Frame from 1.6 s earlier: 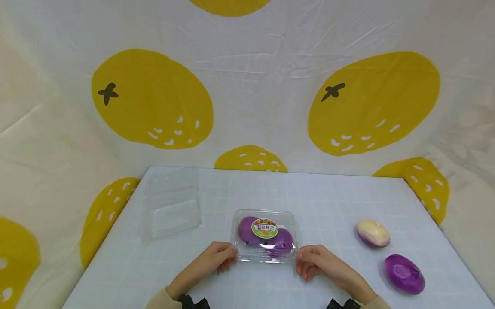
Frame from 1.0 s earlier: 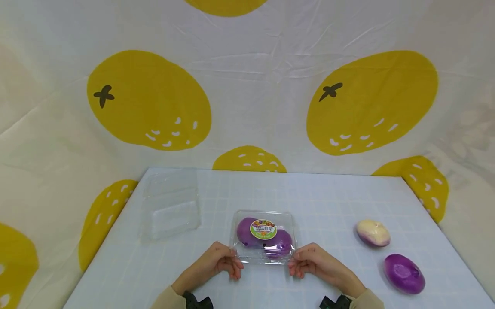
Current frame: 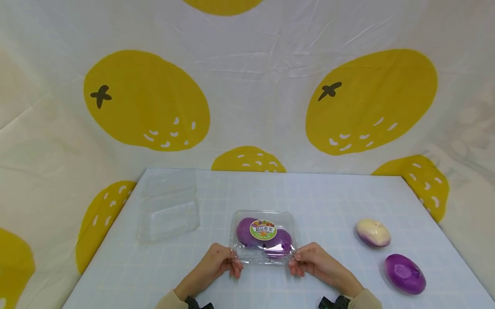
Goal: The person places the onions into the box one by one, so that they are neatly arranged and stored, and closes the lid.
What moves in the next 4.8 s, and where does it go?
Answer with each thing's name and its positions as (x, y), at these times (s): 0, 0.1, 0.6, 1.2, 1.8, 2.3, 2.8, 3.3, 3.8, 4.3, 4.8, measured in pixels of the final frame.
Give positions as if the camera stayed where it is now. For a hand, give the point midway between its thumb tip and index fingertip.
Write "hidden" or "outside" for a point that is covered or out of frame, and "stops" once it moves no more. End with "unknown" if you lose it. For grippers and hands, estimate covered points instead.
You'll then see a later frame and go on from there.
labeled clear box of two purple onions: (263, 237) (264, 237) (264, 237) (264, 237) (263, 234) (263, 227) (263, 218) (262, 208) (261, 198) (262, 189) (260, 182)
left hand: (238, 264) (238, 264) (238, 264) (239, 263) (239, 259) (238, 248) (238, 237) (239, 228) (239, 214) (239, 203) (239, 195)
right hand: (294, 265) (293, 265) (293, 264) (293, 263) (293, 261) (290, 252) (289, 240) (286, 228) (286, 215) (284, 205) (283, 196)

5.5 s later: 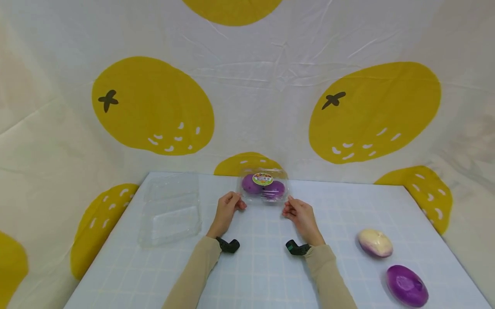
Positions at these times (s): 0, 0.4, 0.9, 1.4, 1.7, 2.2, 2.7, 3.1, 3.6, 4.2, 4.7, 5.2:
open clear plastic clamshell box: (171, 209) (171, 209) (171, 209) (171, 209) (171, 209) (171, 209) (171, 209) (171, 209) (174, 209) (178, 214) (184, 228) (193, 241)
left hand: (240, 199) (241, 197) (241, 197) (235, 195) (232, 202) (216, 219) (157, 228) (129, 231) (135, 231) (138, 238) (136, 248) (146, 262)
right hand: (288, 202) (289, 202) (289, 201) (295, 196) (311, 192) (289, 191) (245, 212) (220, 221) (207, 223) (214, 231) (221, 250) (235, 271)

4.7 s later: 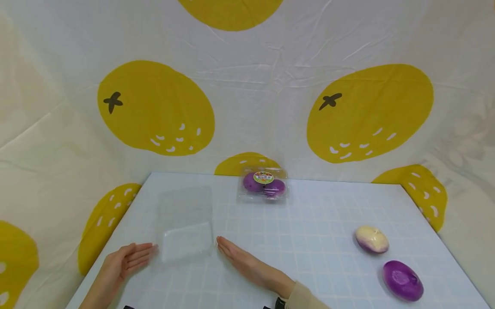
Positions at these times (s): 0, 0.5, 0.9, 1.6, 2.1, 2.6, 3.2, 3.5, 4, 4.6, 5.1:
open clear plastic clamshell box: (186, 225) (195, 238) (206, 249) (224, 258) (236, 260) (247, 261) (256, 261) (257, 260) (261, 259) stops
left hand: (140, 245) (150, 258) (161, 267) (179, 273) (191, 275) (204, 276) (214, 274) (217, 266) (228, 272) (231, 269) (232, 271)
right hand: (222, 246) (236, 266) (252, 282) (274, 299) outside (307, 303) (314, 285) (300, 276) (300, 276) (302, 274) (303, 273)

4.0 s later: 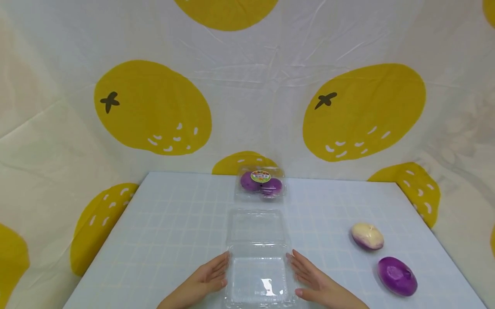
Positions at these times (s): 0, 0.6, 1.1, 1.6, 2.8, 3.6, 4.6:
left hand: (225, 270) (228, 267) (229, 269) (224, 262) (234, 279) stops
right hand: (297, 273) (299, 270) (300, 270) (317, 262) (400, 240) (395, 254) (396, 266)

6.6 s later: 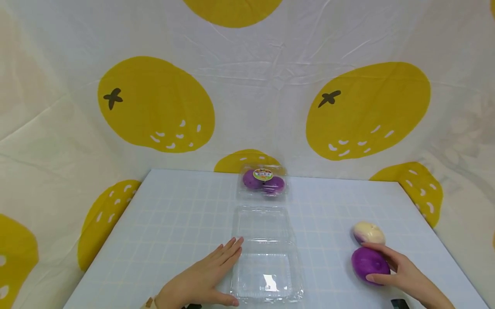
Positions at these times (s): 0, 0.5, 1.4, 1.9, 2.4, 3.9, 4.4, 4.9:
purple onion: (370, 266) (350, 257) (314, 252) (286, 268) (267, 273) (251, 265) stops
right hand: (367, 260) (345, 254) (309, 249) (279, 267) (258, 273) (252, 269) (252, 267) (257, 266)

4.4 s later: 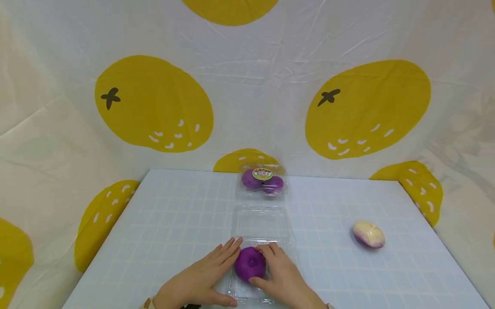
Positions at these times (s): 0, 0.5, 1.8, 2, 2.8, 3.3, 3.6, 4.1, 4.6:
cream and purple onion: (369, 234) (369, 234) (369, 234) (369, 234) (369, 235) (367, 234) (368, 234) (365, 230) (357, 221)
right hand: (252, 268) (256, 266) (372, 213) (380, 213) (369, 229) (367, 228) (367, 228) (363, 224) (354, 217)

